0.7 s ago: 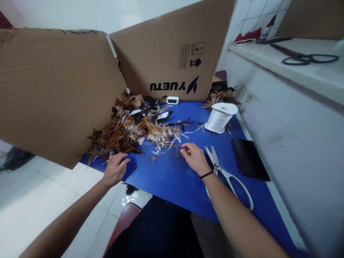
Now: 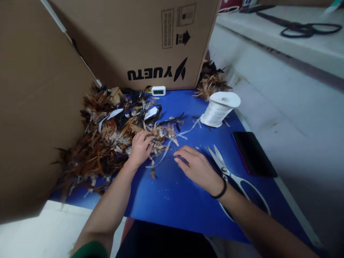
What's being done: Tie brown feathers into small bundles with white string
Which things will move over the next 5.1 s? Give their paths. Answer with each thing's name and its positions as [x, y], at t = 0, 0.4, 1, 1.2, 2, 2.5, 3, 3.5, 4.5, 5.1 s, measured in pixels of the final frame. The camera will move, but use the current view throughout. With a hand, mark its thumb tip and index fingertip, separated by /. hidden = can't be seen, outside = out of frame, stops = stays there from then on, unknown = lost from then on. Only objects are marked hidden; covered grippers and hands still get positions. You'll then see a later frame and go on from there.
small bunch of brown feathers: hidden hidden [164, 142] [164, 142] [155, 135] [130, 128] [119, 126] [128, 126] [132, 127] [132, 127]
left hand: [152, 144]/[155, 138] [149, 144]/[153, 137] [158, 148]/[162, 144] [158, 146]/[162, 145] [153, 140]/[156, 140] [133, 133]/[133, 137] [124, 132]/[127, 136] [132, 133]/[134, 137] [134, 133]/[136, 137] [135, 133]/[136, 137]
right hand: [177, 158]/[173, 157] [165, 146]/[165, 148] [173, 139]/[171, 141] [174, 138]/[171, 141] [184, 142]/[181, 142] [161, 134]/[159, 136] [145, 134]/[146, 135] [161, 130]/[162, 130] [162, 132]/[162, 134] [175, 121]/[173, 122]

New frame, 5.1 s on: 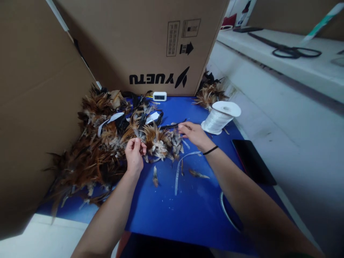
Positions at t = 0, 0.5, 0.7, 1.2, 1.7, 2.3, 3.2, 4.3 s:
small bunch of brown feathers: [137, 133] [136, 133] [138, 133] [150, 138] [150, 137] [142, 134] [142, 133] [153, 139]
left hand: [140, 138]/[140, 142] [138, 138]/[139, 142] [140, 138]/[141, 143] [155, 144]/[153, 148] [152, 142]/[151, 145] [144, 139]/[145, 143] [144, 139]/[145, 144] [153, 143]/[152, 148]
right hand: [179, 127]/[177, 128] [161, 149]/[157, 146] [163, 143]/[161, 143] [172, 139]/[174, 139] [185, 134]/[181, 132] [166, 149]/[166, 150] [168, 150]/[166, 149] [169, 140]/[169, 142]

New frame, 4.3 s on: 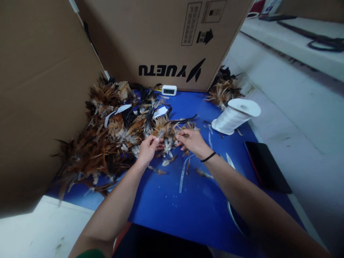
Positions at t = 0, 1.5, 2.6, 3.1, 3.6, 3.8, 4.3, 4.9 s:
small bunch of brown feathers: [160, 133] [160, 132] [170, 138] [169, 137] [169, 138] [169, 138] [168, 137] [172, 140]
left hand: [161, 137]/[158, 142] [159, 137]/[159, 142] [166, 144]/[167, 144] [166, 143]/[166, 145] [167, 144]/[168, 147] [167, 144]/[168, 146] [166, 142]/[166, 145] [168, 145]/[169, 145]
right hand: [177, 136]/[177, 138] [172, 138]/[178, 139] [174, 141]/[173, 142] [174, 140]/[175, 142] [172, 141]/[174, 146] [172, 141]/[175, 147] [176, 139]/[175, 141] [176, 139]/[176, 141]

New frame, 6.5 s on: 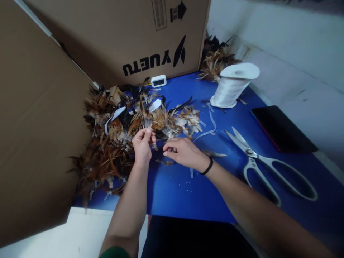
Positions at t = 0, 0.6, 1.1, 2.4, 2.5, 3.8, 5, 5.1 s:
small bunch of brown feathers: [147, 123] [156, 125] [169, 133] [138, 108] [134, 102] hidden [161, 121] [162, 120]
left hand: [152, 129]/[153, 131] [158, 131]/[159, 134] [167, 135]/[166, 139] [139, 114]/[141, 116] [134, 110]/[137, 113] unknown
right hand: [166, 153]/[165, 152] [170, 150]/[168, 152] [178, 138]/[175, 140] [179, 141]/[180, 145] [178, 143]/[178, 147] [173, 148]/[175, 150] [173, 145]/[174, 148] [174, 141]/[175, 146]

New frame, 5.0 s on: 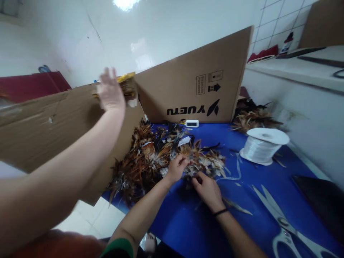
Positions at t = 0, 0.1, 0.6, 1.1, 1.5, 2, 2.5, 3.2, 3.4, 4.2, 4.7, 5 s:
small bunch of brown feathers: [188, 153] [189, 153] [192, 157] [192, 161] [195, 163] [194, 162] [196, 161] [198, 163] [199, 163] [182, 149] [173, 151] [167, 148]
left hand: [189, 160]/[189, 163] [189, 158]/[188, 161] [190, 160]/[191, 165] [191, 163]/[192, 166] [192, 166]/[194, 169] [193, 163]/[191, 167] [196, 165]/[194, 169] [197, 167]/[197, 172] [198, 169]/[198, 172] [183, 156]/[181, 159] [173, 156]/[173, 160] [169, 153]/[168, 158]
right hand: [195, 178]/[195, 181] [196, 175]/[196, 179] [197, 174]/[198, 179] [196, 177]/[196, 181] [196, 177]/[198, 182] [195, 172]/[194, 169] [199, 168]/[199, 171] [202, 167]/[203, 171] [203, 168]/[204, 172] [204, 169]/[203, 168] [189, 177]/[185, 174] [187, 176]/[186, 178]

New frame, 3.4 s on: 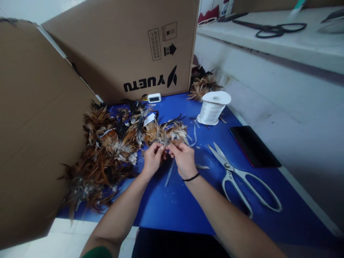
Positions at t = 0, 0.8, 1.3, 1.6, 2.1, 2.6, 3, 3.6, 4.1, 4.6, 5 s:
small bunch of brown feathers: [164, 140] [144, 131] [136, 135] [128, 134] [128, 136] [130, 136] [135, 137] [156, 143] stops
left hand: [164, 147]/[164, 150] [147, 138]/[146, 142] [137, 141]/[138, 145] [131, 140]/[132, 145] [129, 140]/[131, 144] [131, 140]/[132, 144] [138, 143]/[139, 146] [155, 153]/[154, 155] stops
right hand: [168, 144]/[170, 148] [169, 145]/[168, 144] [157, 156]/[154, 155] [156, 157]/[155, 158] [156, 147]/[156, 144] [149, 157]/[149, 158] [154, 155]/[154, 152] [159, 147]/[160, 145] [158, 148]/[159, 145] [157, 149]/[158, 147] [157, 150]/[157, 148]

